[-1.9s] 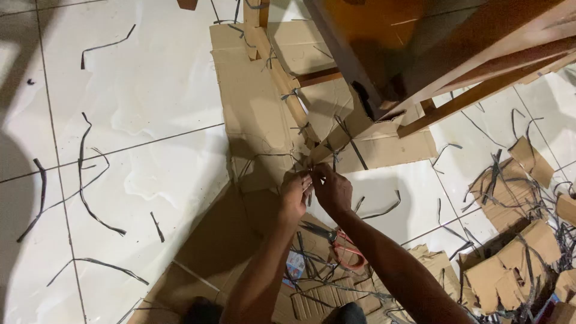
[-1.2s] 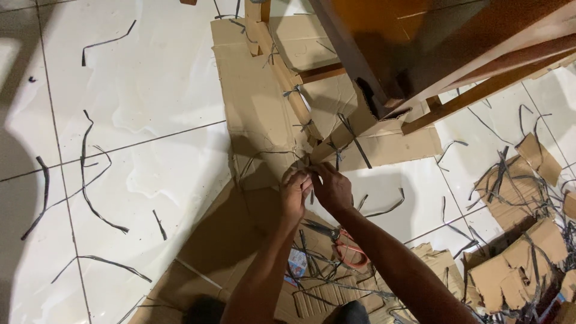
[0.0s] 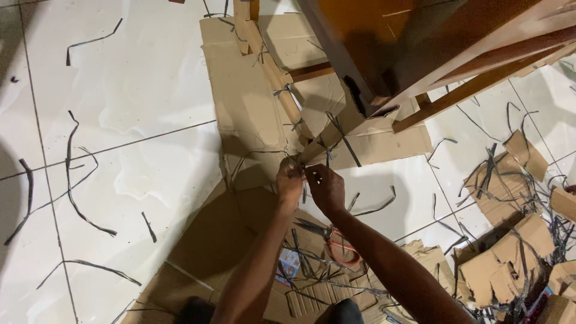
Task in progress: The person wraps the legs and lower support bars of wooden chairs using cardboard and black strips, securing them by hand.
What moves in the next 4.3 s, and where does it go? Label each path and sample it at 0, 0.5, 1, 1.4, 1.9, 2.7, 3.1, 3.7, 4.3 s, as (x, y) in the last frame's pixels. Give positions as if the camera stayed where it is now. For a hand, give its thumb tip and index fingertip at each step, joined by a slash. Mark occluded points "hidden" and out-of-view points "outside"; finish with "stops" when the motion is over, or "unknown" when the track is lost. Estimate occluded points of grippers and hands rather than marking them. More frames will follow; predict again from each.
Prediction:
red-handled scissors: (336, 243) (336, 243) (336, 243) (336, 243) (336, 243) (339, 236) (339, 237) (349, 223) (332, 206)
black plastic tying strip: (303, 171) (305, 171) (306, 172) (305, 176) (302, 174) (300, 178) (302, 176) (298, 175) (293, 178)
left hand: (296, 167)/(298, 169) (291, 162)/(294, 161) (299, 164)/(296, 162) (294, 160)/(297, 162) (302, 167)/(301, 175) (300, 181)/(302, 183) (303, 185)/(306, 177) (302, 177)/(302, 175) (298, 179)/(299, 177)
right hand: (309, 173)/(308, 171) (314, 179)/(312, 178) (315, 184)/(313, 181) (316, 191)/(312, 187) (315, 237)/(306, 233) (348, 252)/(342, 233) (350, 247)/(341, 228) (349, 236)/(347, 227) (332, 208)/(326, 207)

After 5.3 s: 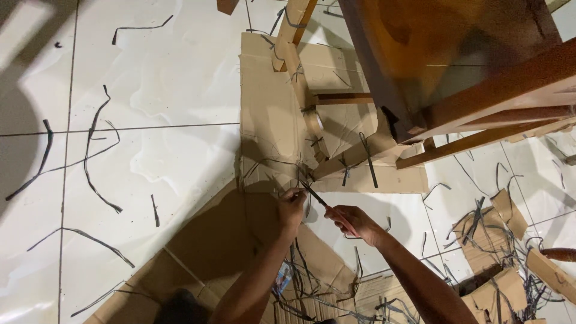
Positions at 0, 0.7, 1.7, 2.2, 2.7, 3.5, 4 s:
red-handled scissors: (333, 212) (340, 241) (353, 262) stops
wooden chair: (445, 81) (445, 81) (445, 81) (445, 81) (451, 62) (462, 58) (429, 42)
black plastic tying strip: (300, 190) (295, 198) (345, 214) (445, 203) (444, 159) (445, 166) (425, 178)
left hand: (306, 192)/(306, 191) (292, 196)/(294, 194) (346, 204)/(345, 202) (400, 141)/(373, 108) (406, 138)/(359, 102) (379, 59)/(352, 22) outside/(294, 3)
right hand: (333, 210)/(330, 220) (340, 246)/(339, 242) (345, 231)/(335, 222) (476, 164)/(459, 165) (501, 138)/(485, 136) (491, 151)/(477, 147) (454, 161)/(434, 158)

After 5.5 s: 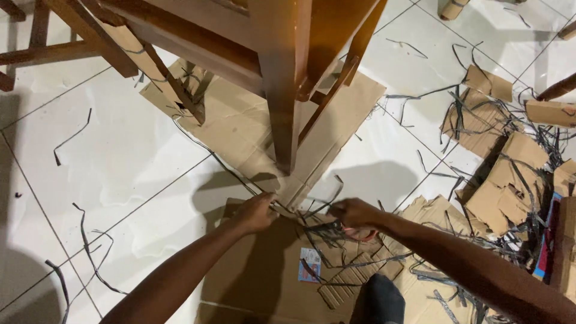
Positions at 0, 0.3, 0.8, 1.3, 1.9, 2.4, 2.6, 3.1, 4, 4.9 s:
folded printed cardboard piece: (556, 238) (556, 238) (556, 238) (556, 238) (556, 238) (556, 238) (556, 238) (556, 238) (567, 260) (544, 224)
black plastic tying strip: (313, 205) (311, 229) (308, 222) (331, 216) (343, 200) (400, 224) (420, 238) hidden hidden hidden
left hand: (277, 213)/(278, 201) (286, 214)/(285, 202) (280, 221)/(279, 214) (253, 234)/(256, 223) (257, 230)/(261, 221) (320, 220)/(321, 216) (353, 224)/(354, 222) (433, 252)/(431, 251) (464, 282)/(470, 275) (440, 265)/(444, 253)
right hand: (332, 219)/(335, 216) (352, 273)/(352, 272) (341, 231)/(338, 220) (350, 233)/(358, 230) (362, 213)/(352, 198) (413, 236)/(412, 230) (436, 252)/(438, 253) (482, 314)/(478, 312) outside/(569, 322) outside

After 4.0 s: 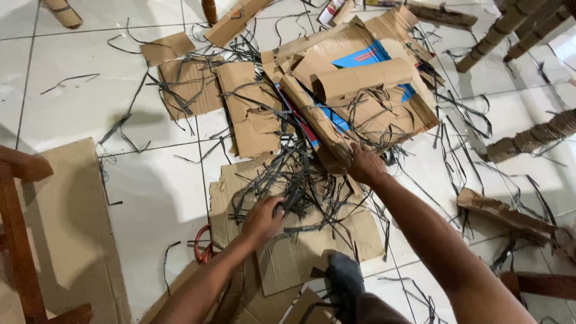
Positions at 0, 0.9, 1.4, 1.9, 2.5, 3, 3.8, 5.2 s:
curved brown cardboard strip: (364, 80) (364, 80) (362, 79) (296, 117) (282, 138) (235, 192) outside outside
folded printed cardboard piece: (312, 121) (285, 115) stops
left hand: (280, 211)/(283, 198) (267, 211)/(265, 198) (277, 192)/(276, 181) (274, 163)/(267, 164) (228, 171)/(224, 165) (153, 215)/(152, 199) outside outside
right hand: (345, 160)/(350, 149) (323, 124)/(325, 116) (338, 89)/(332, 103) (296, 174)/(293, 173) (282, 137)/(283, 138) (232, 184)/(238, 182) outside outside

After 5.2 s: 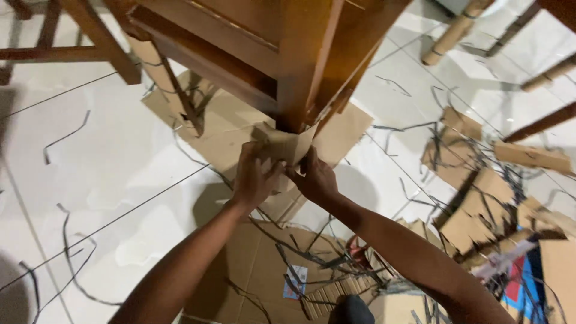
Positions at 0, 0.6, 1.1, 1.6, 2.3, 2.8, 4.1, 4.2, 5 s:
curved brown cardboard strip: (286, 151) (284, 147) (285, 147) (285, 146) (288, 146) (287, 146) (292, 157) (294, 161) (330, 159)
black plastic tying strip: hidden hidden hidden (317, 146) (310, 147) hidden hidden hidden (349, 184)
left hand: (283, 160)/(269, 144) (309, 149)/(279, 129) (303, 154)/(295, 145) (300, 161)/(293, 143) (306, 156)/(296, 140) (304, 156)/(294, 143) (307, 160)/(283, 145) (292, 154)/(270, 146) (302, 165)/(277, 139)
right hand: (284, 168)/(305, 152) (290, 175)/(293, 167) (284, 169)/(291, 163) (323, 140)/(316, 134) (313, 141)/(307, 136) (321, 150)/(319, 142) (291, 181)/(298, 165) (293, 182)/(298, 168) (346, 150)/(343, 143)

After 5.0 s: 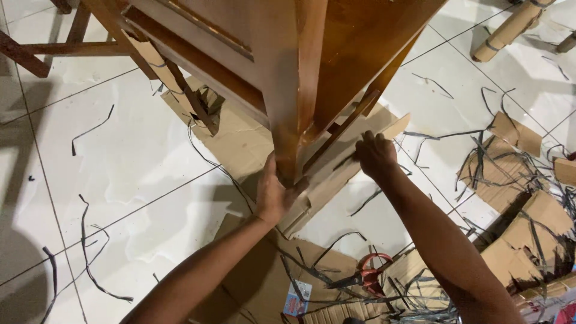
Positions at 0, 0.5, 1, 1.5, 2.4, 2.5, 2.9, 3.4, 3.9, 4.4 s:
wooden chair: (288, 67) (288, 71) (285, 73) (278, 76) (268, 89) stops
curved brown cardboard strip: (347, 169) (351, 122) (349, 125) (316, 165) (298, 183) (299, 182) stops
left hand: (309, 178)/(283, 149) (305, 173)/(283, 157) (300, 167)/(278, 157) (252, 179)/(237, 161) (282, 218)/(285, 204) (283, 206)/(290, 188) (284, 176)/(287, 160) (280, 183)/(283, 164) (282, 180)/(279, 175) (281, 181)/(280, 177)
right hand: (366, 161)/(363, 152) (342, 140)/(343, 128) (344, 140)/(343, 132) (328, 160)/(327, 156) (318, 175)/(319, 174) (318, 176)/(320, 174) (319, 175)/(316, 168) (313, 188)/(310, 163) (322, 183)/(320, 170) (308, 187)/(312, 167)

